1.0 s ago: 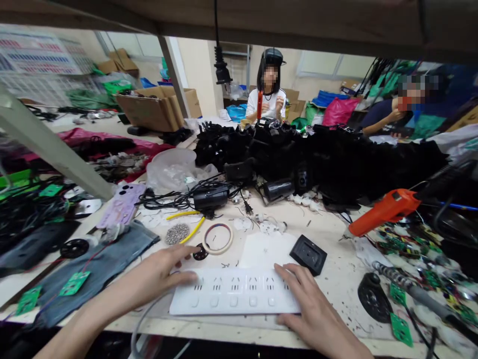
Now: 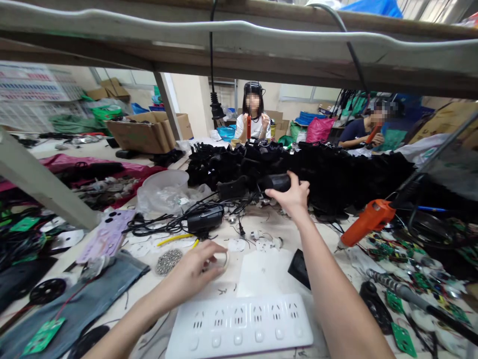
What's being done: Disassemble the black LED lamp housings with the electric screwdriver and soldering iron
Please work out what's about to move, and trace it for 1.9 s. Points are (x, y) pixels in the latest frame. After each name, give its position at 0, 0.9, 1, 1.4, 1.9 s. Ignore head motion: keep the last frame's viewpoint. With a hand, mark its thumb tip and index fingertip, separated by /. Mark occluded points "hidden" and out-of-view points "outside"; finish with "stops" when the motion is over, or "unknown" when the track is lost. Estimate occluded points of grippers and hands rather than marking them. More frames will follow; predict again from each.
black lamp housing with power cord: (278, 183) (327, 178) (323, 183) (285, 192) (277, 240)
left hand: (222, 265)/(227, 254) (215, 212)/(216, 204) (214, 211)/(218, 202) (269, 267)/(259, 228) (197, 275)/(196, 273)
right hand: (267, 191)/(288, 172) (335, 179)/(334, 174) (332, 184)/(335, 176) (292, 199)/(306, 180) (273, 255)/(286, 218)

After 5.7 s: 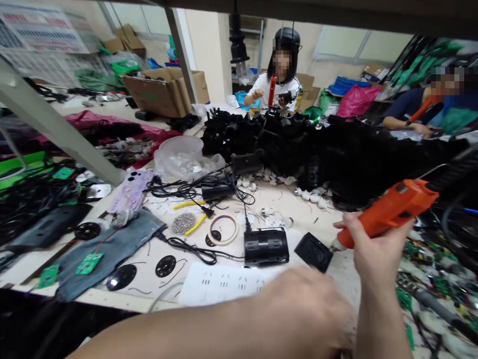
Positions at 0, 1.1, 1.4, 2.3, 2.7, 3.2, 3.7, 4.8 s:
black lamp housing with power cord: (266, 247) (274, 250) (274, 248) (277, 252) (277, 251) (276, 250) (262, 253) (258, 248)
orange electric screwdriver: (386, 213) (324, 259) (329, 259) (313, 217) (306, 210) (331, 210) (279, 207) (293, 254)
right hand: (345, 215)/(378, 205) (348, 266)/(290, 244) (360, 274)/(291, 242) (340, 221)/(296, 210) (335, 209)/(290, 204) (372, 213)/(300, 201) (309, 205)/(258, 202) (316, 263)/(265, 244)

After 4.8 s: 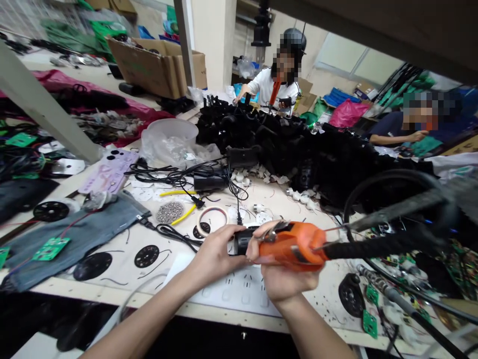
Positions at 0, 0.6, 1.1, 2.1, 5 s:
black lamp housing with power cord: (248, 242) (256, 242) (264, 238) (260, 236) (271, 233)
orange electric screwdriver: (291, 247) (352, 230) (375, 214) (385, 221) (385, 221)
left hand: (247, 254)/(248, 232) (251, 256)/(243, 232) (253, 260)/(249, 227) (247, 258)/(246, 229) (262, 256)/(266, 252)
right hand: (316, 256)/(263, 237) (393, 239)/(322, 211) (385, 221)/(393, 217) (249, 247)/(269, 218) (307, 252)/(300, 251)

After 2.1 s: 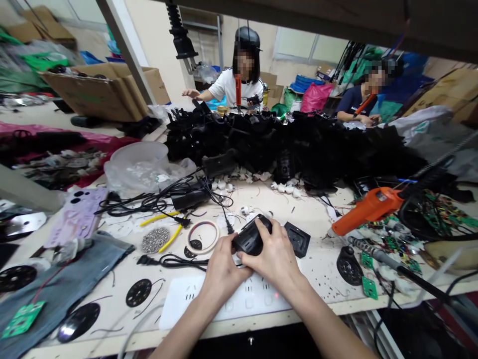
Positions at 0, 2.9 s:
left hand: (245, 263)/(238, 235) (246, 261)/(251, 255)
right hand: (243, 251)/(257, 218) (293, 242)/(287, 243)

